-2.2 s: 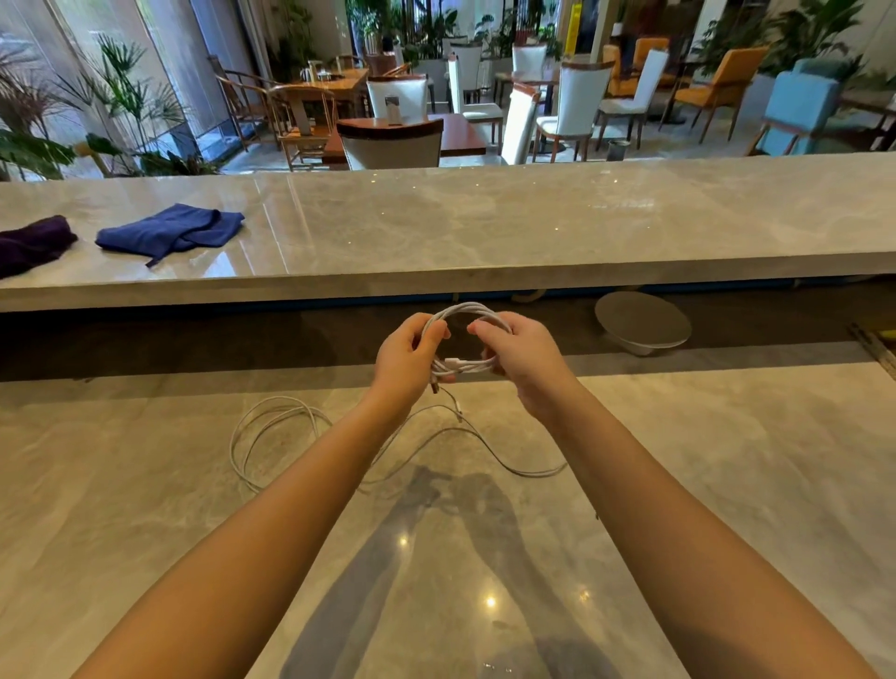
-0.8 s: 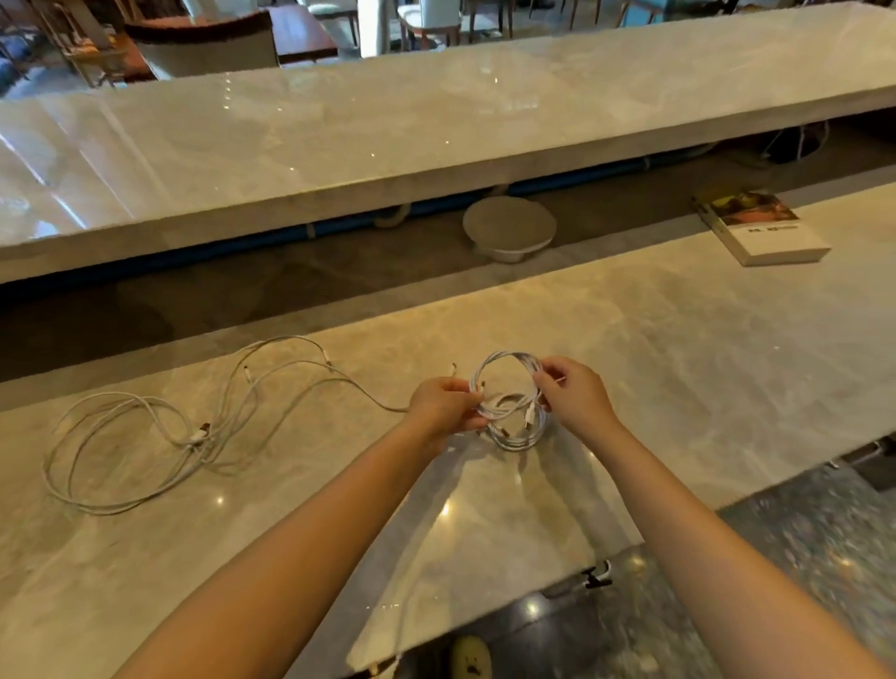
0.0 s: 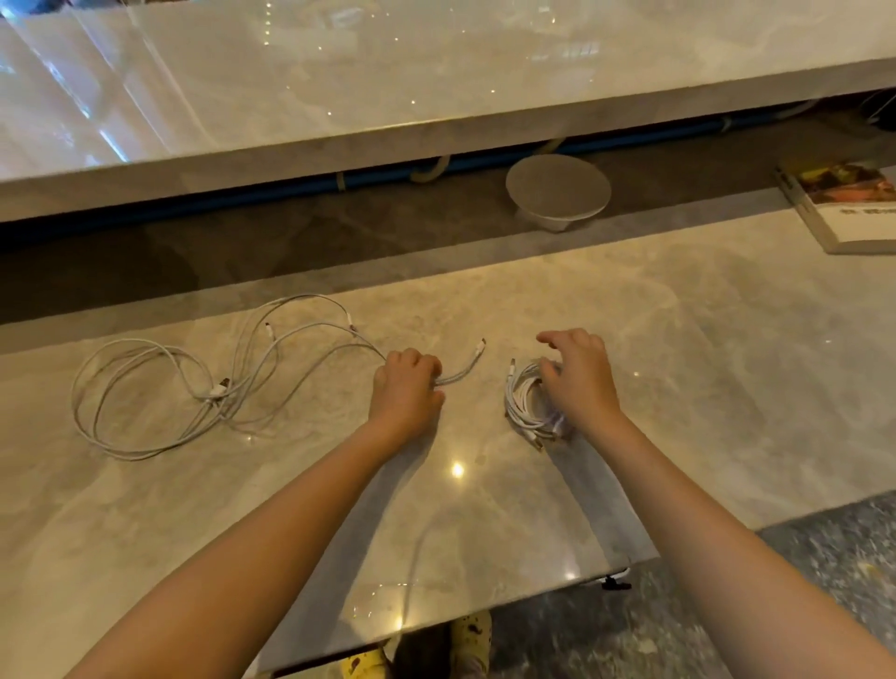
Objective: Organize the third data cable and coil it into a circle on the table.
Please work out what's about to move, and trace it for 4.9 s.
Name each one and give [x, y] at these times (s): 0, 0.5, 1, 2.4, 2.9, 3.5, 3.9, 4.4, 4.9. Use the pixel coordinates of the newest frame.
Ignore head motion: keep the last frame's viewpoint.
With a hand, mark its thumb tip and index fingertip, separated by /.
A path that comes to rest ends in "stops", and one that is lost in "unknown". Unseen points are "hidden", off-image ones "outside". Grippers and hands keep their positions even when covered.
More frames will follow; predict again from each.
white data cable: [301, 343] [260, 305] [100, 246] outside outside [58, 256] outside outside outside
left hand: [441, 383]/[438, 362] [342, 315]/[345, 330] [54, 237]/[108, 241] outside outside outside outside outside outside
right hand: [545, 355]/[540, 334] [389, 311]/[381, 326] [180, 246]/[157, 211] [93, 128]/[116, 202] [35, 290]/[70, 294] outside/[55, 239] [153, 170]/[153, 211] [35, 298]/[75, 296] [107, 199]/[150, 201]

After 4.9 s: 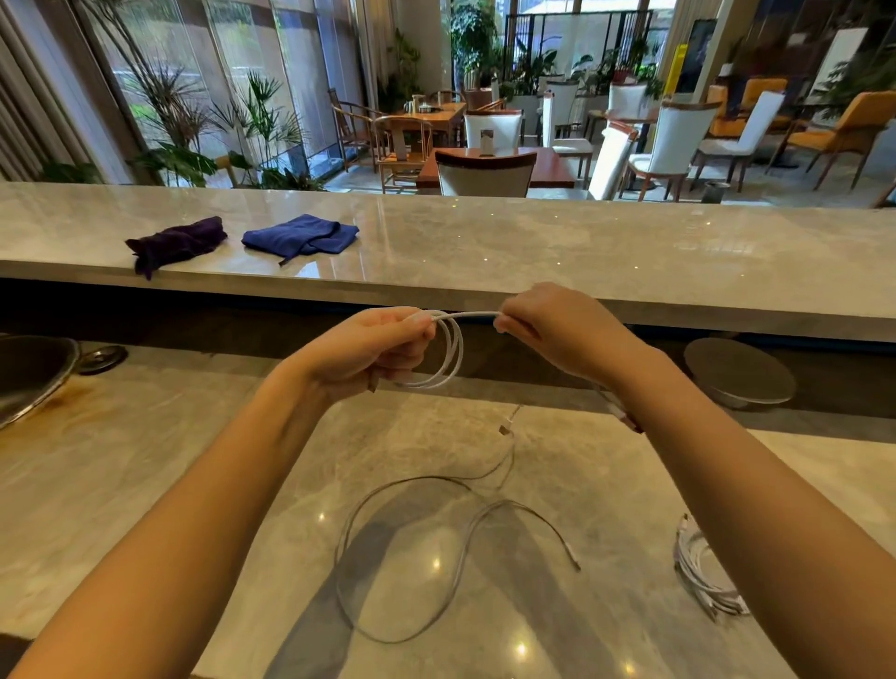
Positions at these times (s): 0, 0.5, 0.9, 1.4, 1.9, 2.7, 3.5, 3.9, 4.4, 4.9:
white data cable: [437, 350] [456, 348] [465, 344] [461, 342] [469, 338] [432, 327] [476, 344] [477, 354] [476, 354] [484, 340]
left hand: [433, 317]/[434, 342] [432, 312]/[441, 332] [436, 318]/[451, 336] [432, 318]/[452, 324] [439, 319]/[460, 333] [402, 288]/[413, 294] [450, 322]/[461, 307] [448, 338]/[469, 330] [444, 340]/[462, 332] [419, 322]/[444, 322]
right hand: [495, 317]/[500, 320] [483, 323]/[470, 354] [461, 350]/[455, 339] [472, 338]/[462, 332] [453, 367]/[465, 330] [506, 367]/[503, 367] [494, 353]/[483, 344] [488, 361]/[480, 347] [487, 359]/[482, 353] [494, 350]/[488, 348]

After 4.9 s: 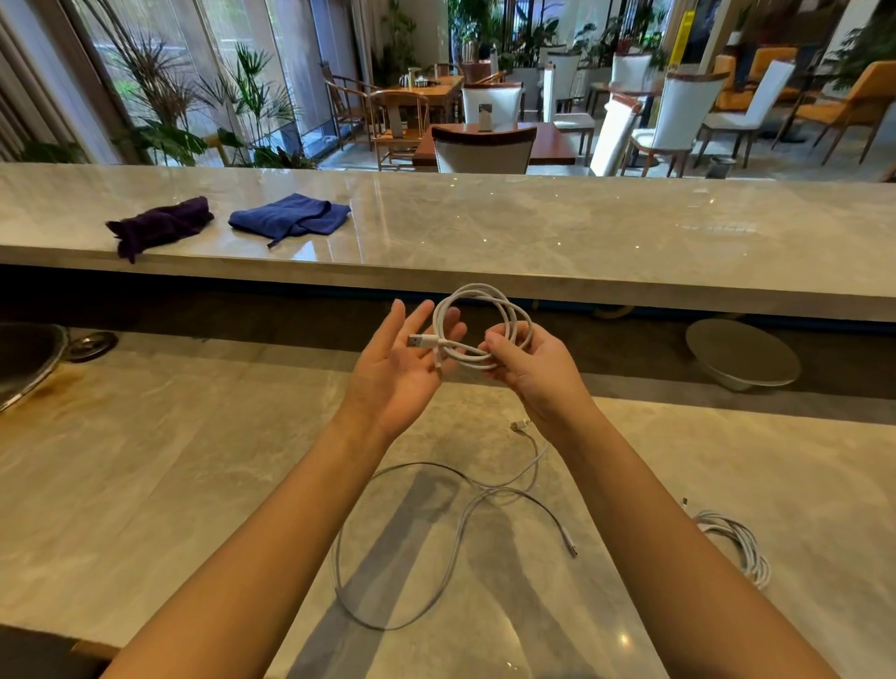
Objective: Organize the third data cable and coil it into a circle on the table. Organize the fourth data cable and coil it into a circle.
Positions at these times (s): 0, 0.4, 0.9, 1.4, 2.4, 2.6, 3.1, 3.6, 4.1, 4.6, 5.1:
white data cable: [479, 325] [484, 325] [477, 342] [557, 392] [575, 417] [619, 449] [741, 545] [733, 550] [707, 552] stops
white data cable: [440, 529] [440, 529] [440, 529] [440, 529] [440, 529] [440, 529] [440, 529] [440, 529] [440, 529] [502, 475] [446, 466]
left hand: [409, 307]/[436, 306] [454, 351]/[450, 328] [437, 342]/[458, 342] [510, 359]/[530, 364] [536, 386]/[562, 408] [594, 442]/[603, 440] [699, 513]/[700, 525] [700, 527]/[678, 505] [543, 458]/[529, 428] [490, 414]/[501, 411] [437, 335]/[437, 360]
right hand: [489, 335]/[483, 332] [492, 340]/[492, 334] [494, 330]/[485, 338] [582, 371]/[563, 372] [593, 387]/[579, 390] [638, 421]/[624, 423] [763, 533]/[755, 522] [765, 544]/[760, 531] [732, 491]/[719, 476] [521, 439]/[516, 429] [462, 355]/[452, 355]

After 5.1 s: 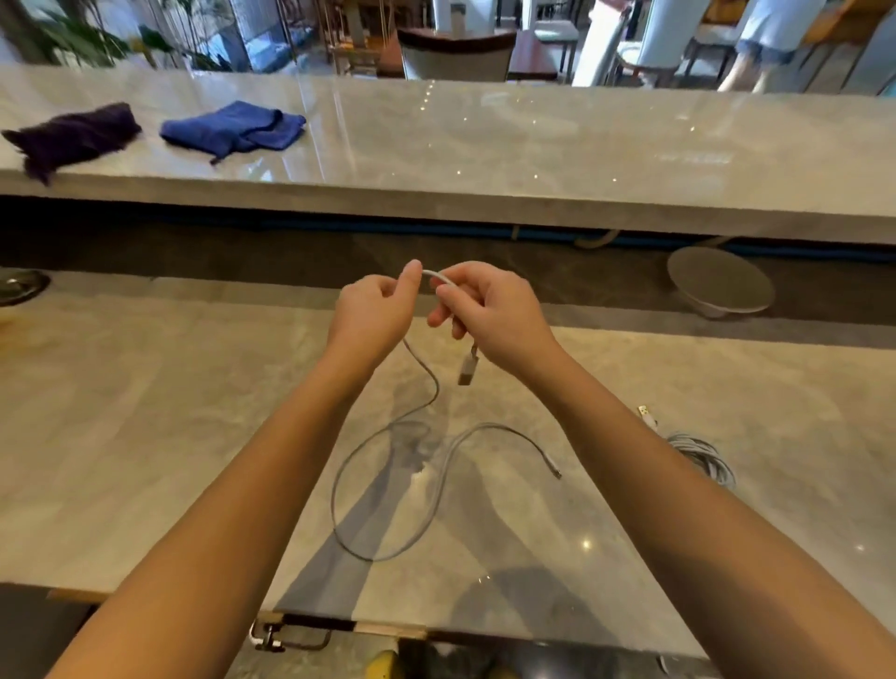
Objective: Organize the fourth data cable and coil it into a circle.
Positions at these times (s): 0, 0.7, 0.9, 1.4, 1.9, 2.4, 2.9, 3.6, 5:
white data cable: [427, 399] [449, 290] [443, 215] [388, 162] [379, 243] [390, 226] [326, 138] [393, 250] [379, 276]
left hand: [413, 260]/[413, 290] [386, 193]/[399, 173] [359, 184]/[390, 191] outside [349, 186]/[361, 226] [328, 173]/[330, 213] [210, 87]/[231, 88] [349, 197]/[381, 241] [341, 242]/[354, 269]
right hand: [441, 281]/[429, 281] [412, 225]/[406, 202] [465, 176]/[447, 191] [457, 279]/[453, 311] [361, 164]/[372, 160] [438, 93]/[436, 120] [449, 217]/[436, 253] [388, 120]/[387, 117] [376, 272]/[366, 276]

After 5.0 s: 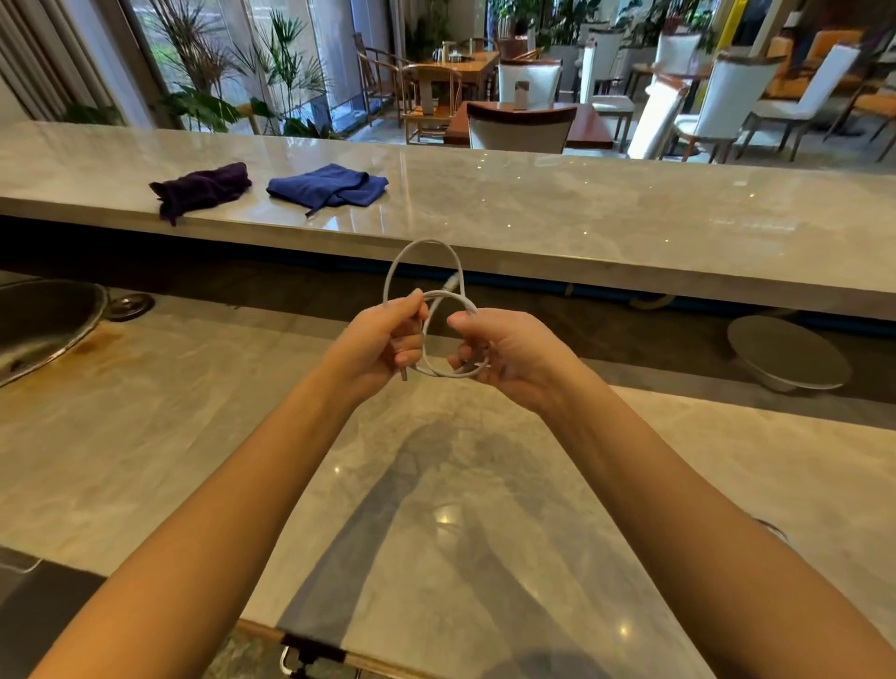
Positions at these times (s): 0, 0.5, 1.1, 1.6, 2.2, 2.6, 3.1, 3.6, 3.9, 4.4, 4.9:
white data cable: [442, 322] [392, 321] [443, 309] [449, 314] [452, 327] [470, 321] [464, 333] [453, 338] [442, 357] [432, 352] [444, 369]
left hand: [421, 292]/[430, 317] [349, 275]/[367, 303] [398, 284]/[407, 294] [397, 298]/[414, 304] [431, 319]/[448, 308] [333, 301]/[355, 297] [370, 302]/[393, 351] [414, 324]/[434, 333] [426, 326]/[440, 349] [420, 306]/[435, 356] [434, 329]/[446, 353]
right hand: [451, 321]/[440, 324] [522, 320]/[510, 346] [458, 347]/[444, 345] [467, 327]/[458, 314] [469, 319]/[457, 318] [508, 304]/[490, 314] [498, 303]/[478, 317] [478, 307]/[460, 323] [459, 326]/[440, 312] [451, 322]/[440, 322] [436, 344]/[442, 312]

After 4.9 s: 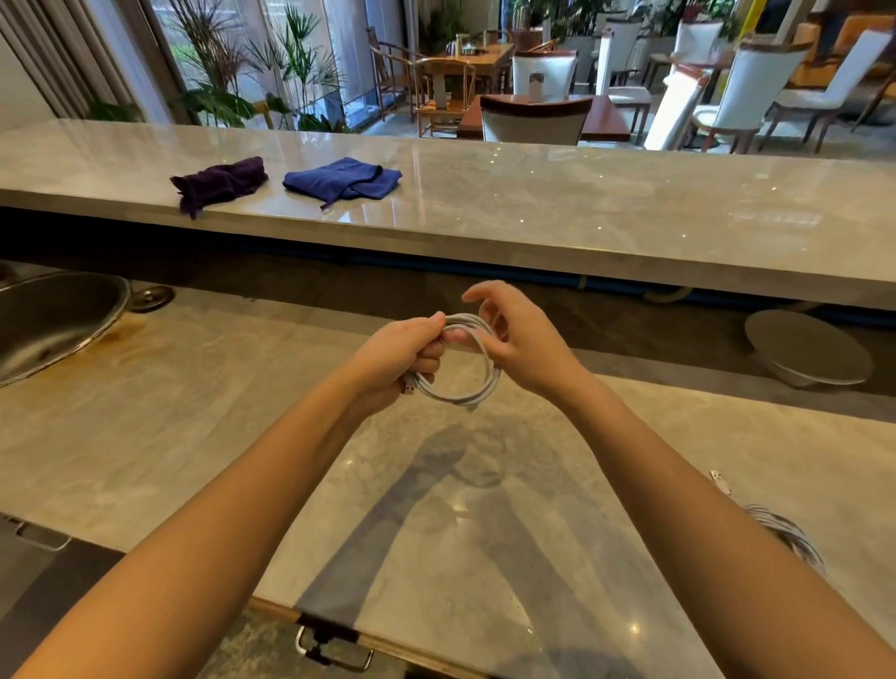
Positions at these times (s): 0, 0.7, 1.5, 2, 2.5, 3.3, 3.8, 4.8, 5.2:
white data cable: [456, 358] [434, 385] [456, 367] [485, 353] [618, 373] [765, 539] [762, 546] [755, 503] [641, 510]
coiled white data cable: hidden hidden hidden hidden hidden hidden [761, 561] [754, 516] [640, 522]
left hand: [447, 318]/[458, 342] [436, 357]/[439, 372] [460, 319]/[459, 339] [476, 314]/[480, 335] [592, 350]/[610, 353] [735, 507]/[724, 498] [735, 510]/[729, 531] [744, 492]/[746, 481] [636, 499]/[640, 488]
right hand: [449, 333]/[455, 302] [540, 326]/[538, 323] [482, 368]/[469, 358] [502, 345]/[489, 332] [648, 375]/[639, 363] [805, 536]/[806, 520] [797, 543]/[799, 532] [793, 499]/[797, 489] [680, 516]/[679, 498]

